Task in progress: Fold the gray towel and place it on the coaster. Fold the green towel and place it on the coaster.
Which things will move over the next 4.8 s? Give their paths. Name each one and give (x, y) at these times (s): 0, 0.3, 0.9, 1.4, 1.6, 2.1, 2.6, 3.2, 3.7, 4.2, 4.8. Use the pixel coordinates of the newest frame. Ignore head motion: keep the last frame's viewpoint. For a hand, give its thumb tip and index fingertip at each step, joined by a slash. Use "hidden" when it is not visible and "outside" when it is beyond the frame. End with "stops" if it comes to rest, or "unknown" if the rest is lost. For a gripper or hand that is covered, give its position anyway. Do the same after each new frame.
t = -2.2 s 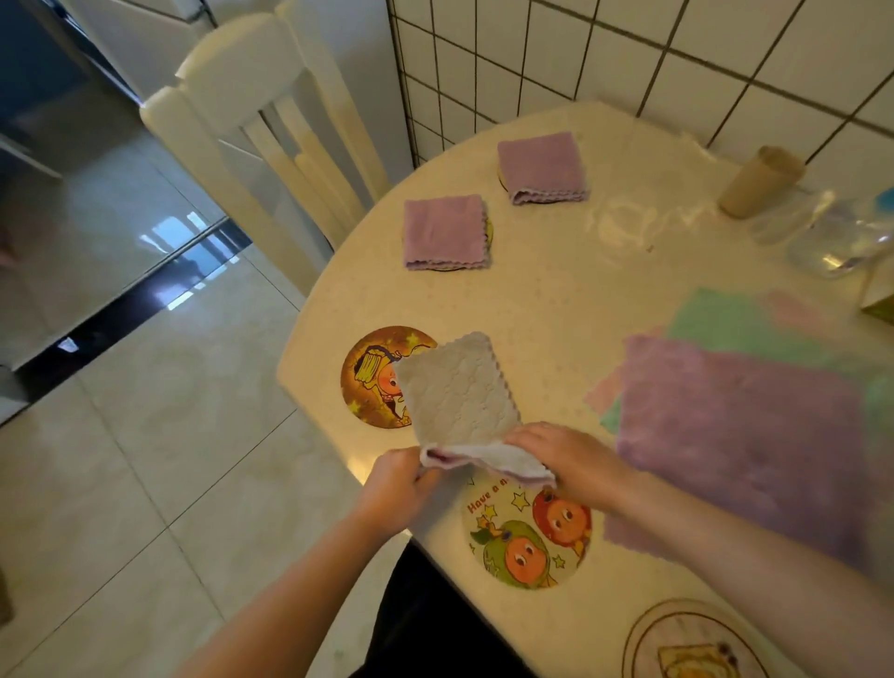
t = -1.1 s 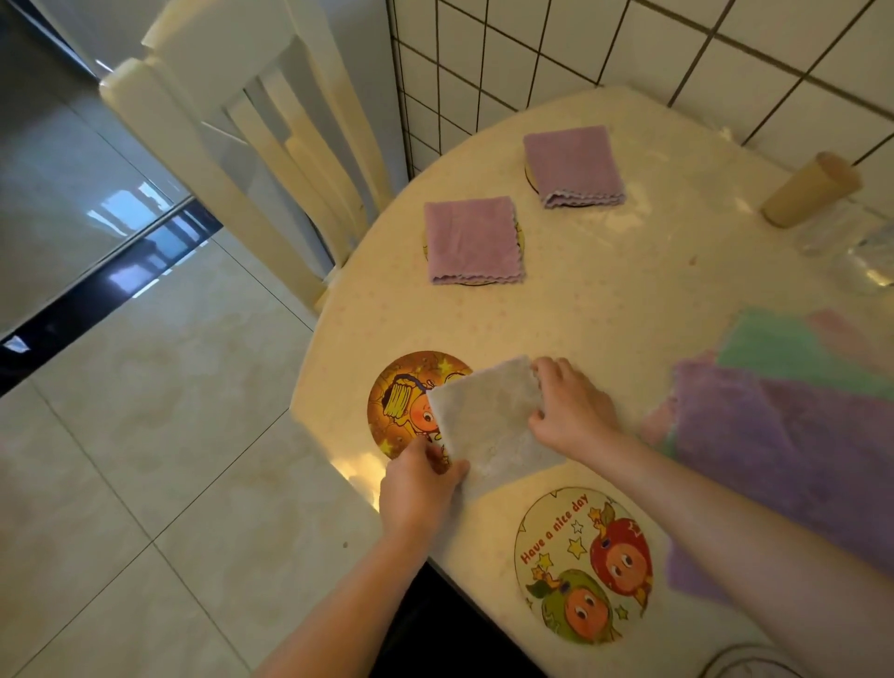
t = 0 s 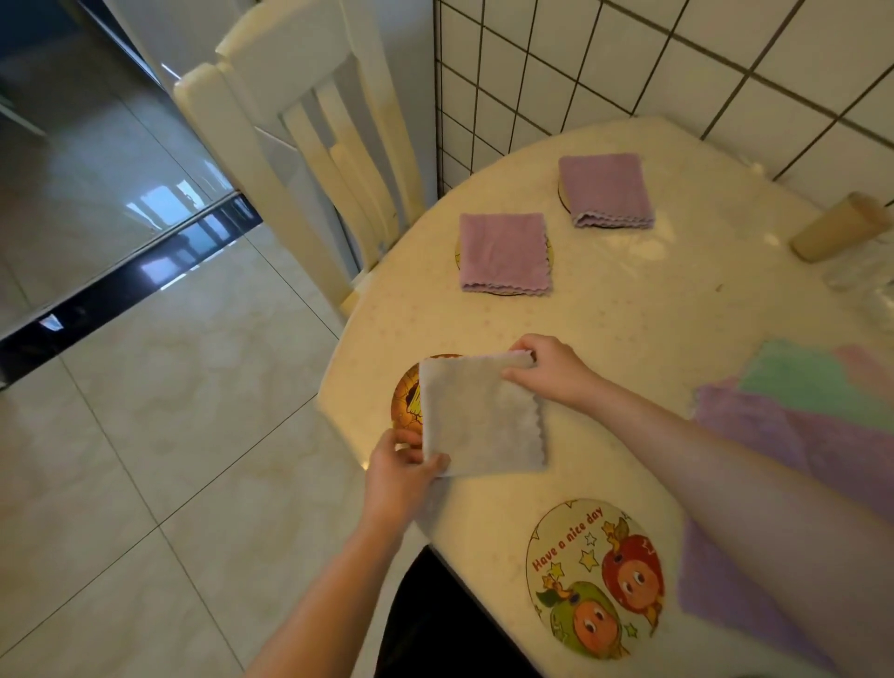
gray towel with purple reverse: (481, 415) (454, 410) (452, 407) (455, 419) stops
quilted gray towel with purple reverse: (810, 468) (810, 468) (810, 468) (806, 525) (793, 518) (803, 506) (803, 550) outside (773, 660) (774, 656) (792, 668)
left hand: (449, 462)/(425, 451) (420, 449)/(401, 441) (432, 468)/(432, 430) (729, 667)/(754, 629) (771, 670)/(786, 621) (803, 594)/(800, 586) (800, 677)/(771, 619) outside (708, 604)/(715, 604) (710, 595)/(704, 554) outside
right hand: (502, 371)/(507, 360) (490, 364)/(487, 351) (600, 420)/(589, 412) outside/(838, 662) outside outside outside outside outside outside outside

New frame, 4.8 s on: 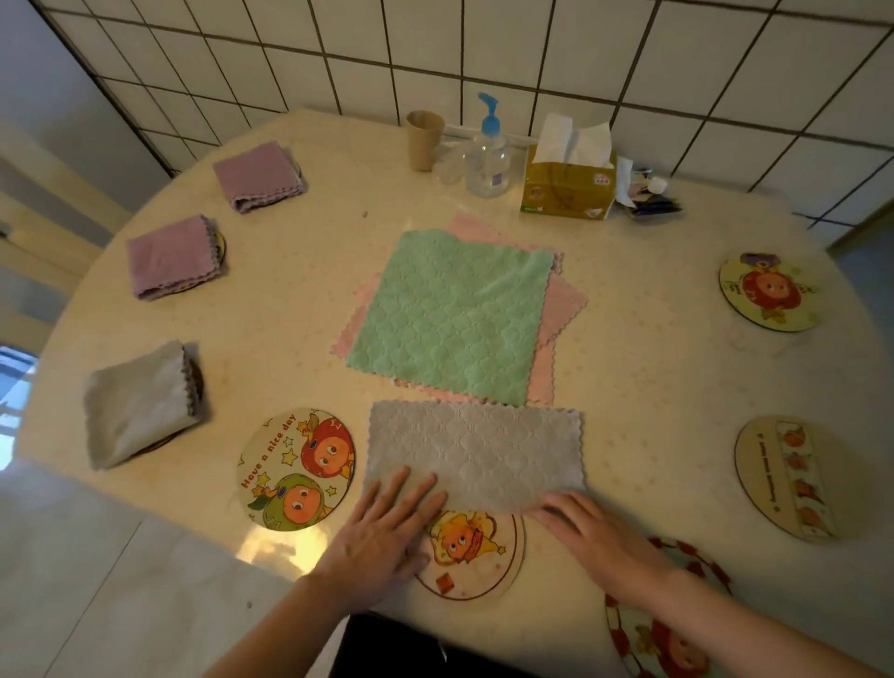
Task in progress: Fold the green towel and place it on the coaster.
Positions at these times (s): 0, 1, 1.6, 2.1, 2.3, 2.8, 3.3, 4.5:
quilted gray towel with purple reverse: (475, 456) (479, 496) (470, 533) (435, 473) (438, 477) (440, 477) (442, 478) (265, 471)
left hand: (430, 560)/(436, 491) (504, 583)/(511, 511) (478, 610)/(493, 553) (409, 471)/(423, 485) (411, 475)/(421, 478) (404, 487)/(416, 500) (414, 476)/(389, 480) (234, 465)/(221, 455)
right hand: (600, 562)/(536, 513) (527, 573)/(514, 580) (569, 533)/(506, 517) (477, 439)/(481, 451) (483, 446)/(492, 457) (485, 444)/(493, 451) (453, 434)/(465, 395) (302, 411)/(316, 403)

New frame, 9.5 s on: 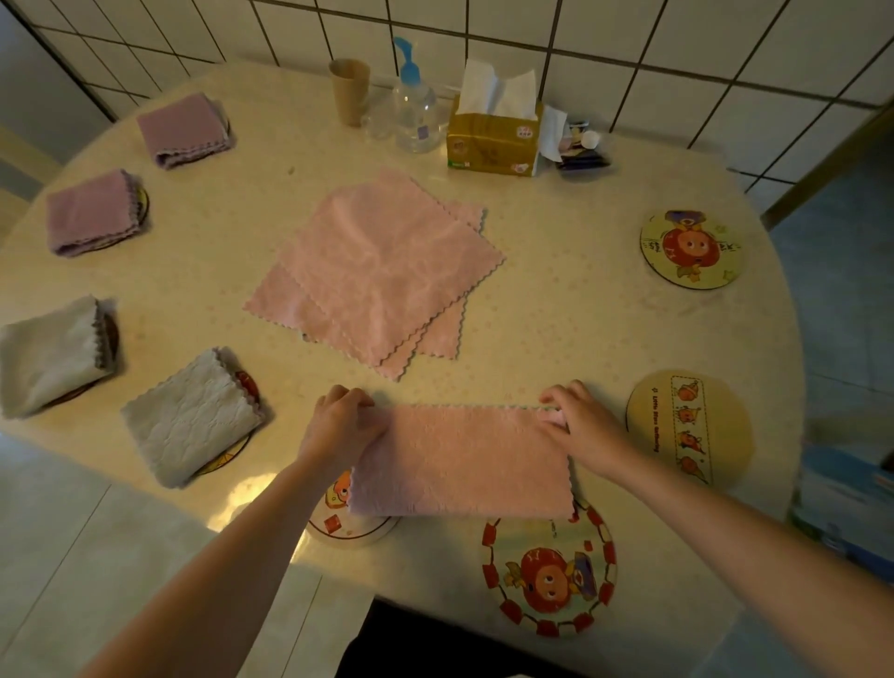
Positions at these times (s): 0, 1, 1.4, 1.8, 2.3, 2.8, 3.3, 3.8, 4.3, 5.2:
two-sided green and pink towel: (464, 460) (452, 417) (453, 416) (464, 479) (461, 522) (438, 474) (436, 473) (438, 471) (436, 468) (340, 487)
left hand: (382, 421)/(372, 406) (425, 506)/(433, 457) (389, 482)/(378, 435) (481, 572)/(491, 528) (444, 595)/(460, 552) (408, 504)/(407, 520) (397, 493)/(398, 502) (390, 474)/(394, 481) (369, 460)/(362, 453) (277, 473)/(264, 459)
right hand: (542, 420)/(540, 400) (504, 519)/(495, 477) (537, 496)/(486, 457) (484, 586)/(471, 569) (561, 553)/(496, 527) (475, 461)/(501, 480) (479, 431)/(490, 460) (461, 422)/(471, 424) (472, 472)/(496, 438) (392, 479)/(399, 464)

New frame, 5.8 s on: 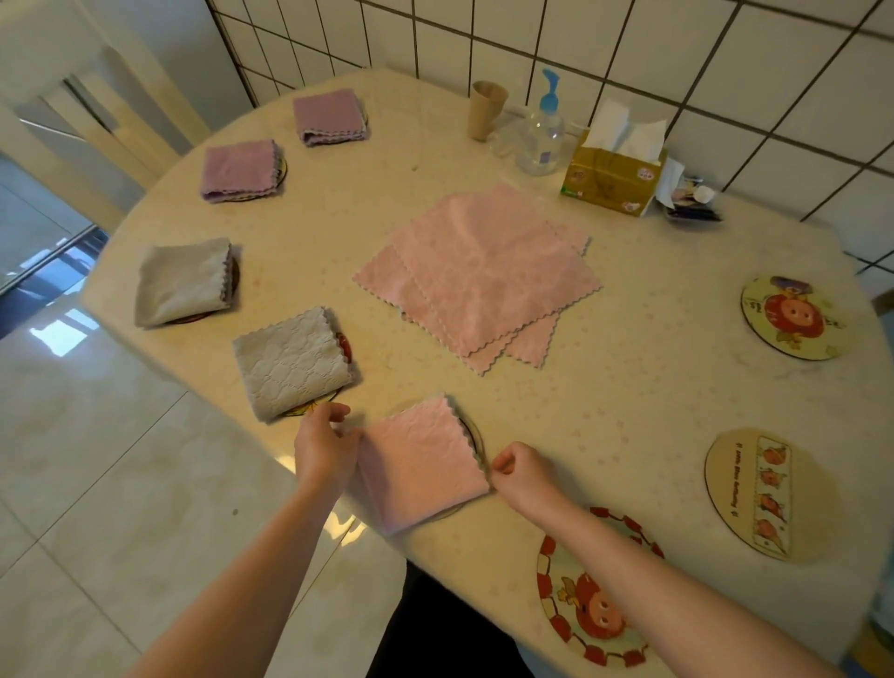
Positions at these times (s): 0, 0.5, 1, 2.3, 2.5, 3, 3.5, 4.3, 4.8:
two-sided pink and green towel: (490, 264) (490, 260) (488, 258) (606, 384) (623, 462) (638, 512) (616, 477) (606, 467) (618, 464)
left hand: (349, 430)/(347, 410) (409, 325)/(425, 310) (436, 313)/(449, 297) (518, 432)/(531, 410) (551, 530)/(563, 505) (545, 592)/(568, 577) (538, 455)/(540, 471) (528, 431)/(526, 439) (647, 563)/(645, 505)
right hand: (490, 472)/(494, 463) (480, 352)/(478, 344) (467, 317)/(469, 321) (737, 446)/(717, 433) (769, 555)/(740, 544) (800, 624)/(789, 606) (742, 445)/(732, 441) (717, 418)/(714, 425) (727, 568)/(690, 516)

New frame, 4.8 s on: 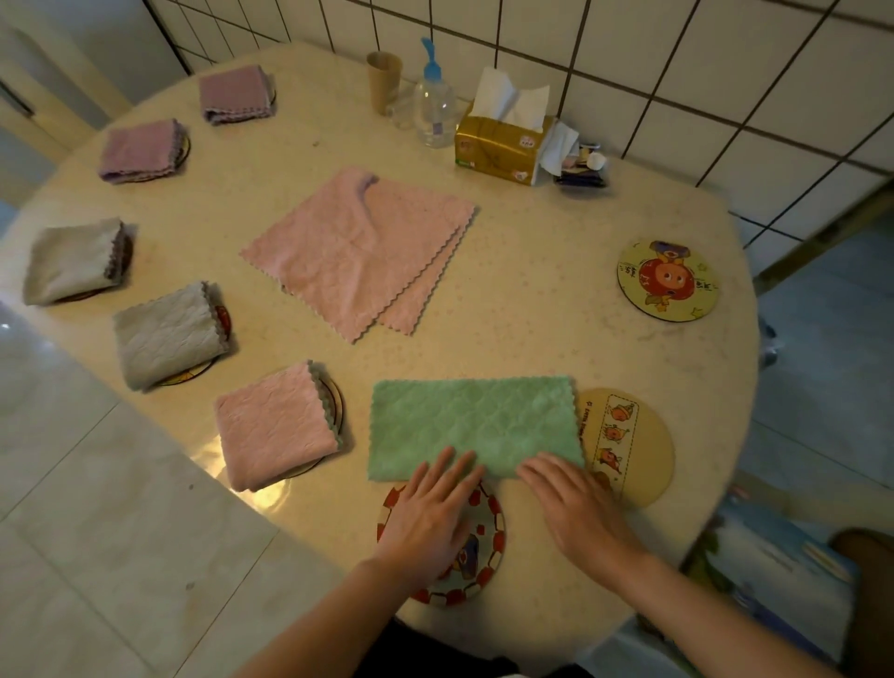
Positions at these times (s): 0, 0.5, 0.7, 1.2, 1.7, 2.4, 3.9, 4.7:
two-sided pink and green towel: (475, 425) (475, 427) (475, 427) (477, 432) (471, 524) (439, 495) (429, 486) (449, 503)
left hand: (471, 512)/(480, 460) (423, 516)/(426, 469) (424, 513)/(428, 467) (436, 502)/(429, 446) (481, 610)/(499, 567) (420, 543)/(429, 548) (382, 462)/(360, 473) (389, 487)/(384, 483)
right hand: (557, 517)/(524, 470) (576, 514)/(536, 475) (568, 488)/(530, 462) (560, 486)/(544, 473) (547, 569)/(539, 565) (499, 529)/(483, 511) (462, 482)/(495, 474) (495, 483)/(504, 481)

